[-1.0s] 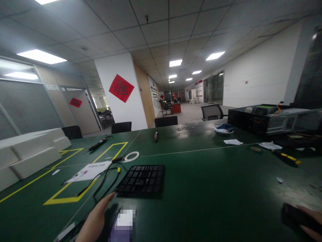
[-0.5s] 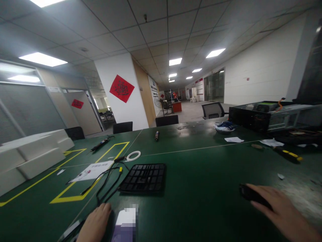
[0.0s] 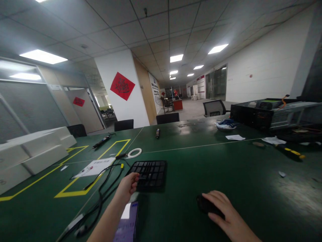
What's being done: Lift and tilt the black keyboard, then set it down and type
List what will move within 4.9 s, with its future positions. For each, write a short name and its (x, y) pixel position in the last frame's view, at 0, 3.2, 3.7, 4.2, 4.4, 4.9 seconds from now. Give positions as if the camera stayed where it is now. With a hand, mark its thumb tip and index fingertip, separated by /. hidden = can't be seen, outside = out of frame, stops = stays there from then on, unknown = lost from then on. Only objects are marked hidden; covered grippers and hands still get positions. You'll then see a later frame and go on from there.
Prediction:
black keyboard: (147, 175) (221, 211) (221, 212) (163, 171) (150, 172) (151, 173)
black computer mouse: (210, 206) hidden hidden (211, 210) (209, 211) (278, 190)
left hand: (138, 174)/(139, 175) (194, 209)/(202, 210) (204, 219)/(199, 199) (160, 174)/(155, 176) (149, 172)/(144, 176) (120, 189)/(124, 175)

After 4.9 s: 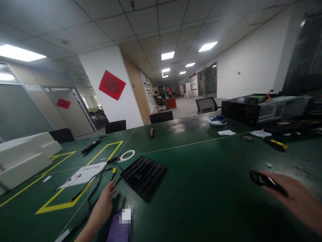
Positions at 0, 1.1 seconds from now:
black computer mouse: (267, 182) (201, 208)
right hand: (270, 191)/(266, 178) (205, 217)/(196, 197)

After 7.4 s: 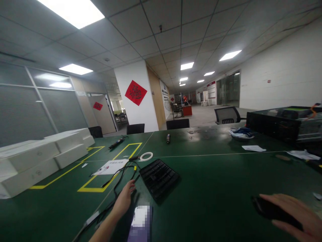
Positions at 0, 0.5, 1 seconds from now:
black computer mouse: (274, 212) (250, 212) (228, 211)
left hand: (129, 193)/(135, 182) (131, 198)/(132, 199) unknown

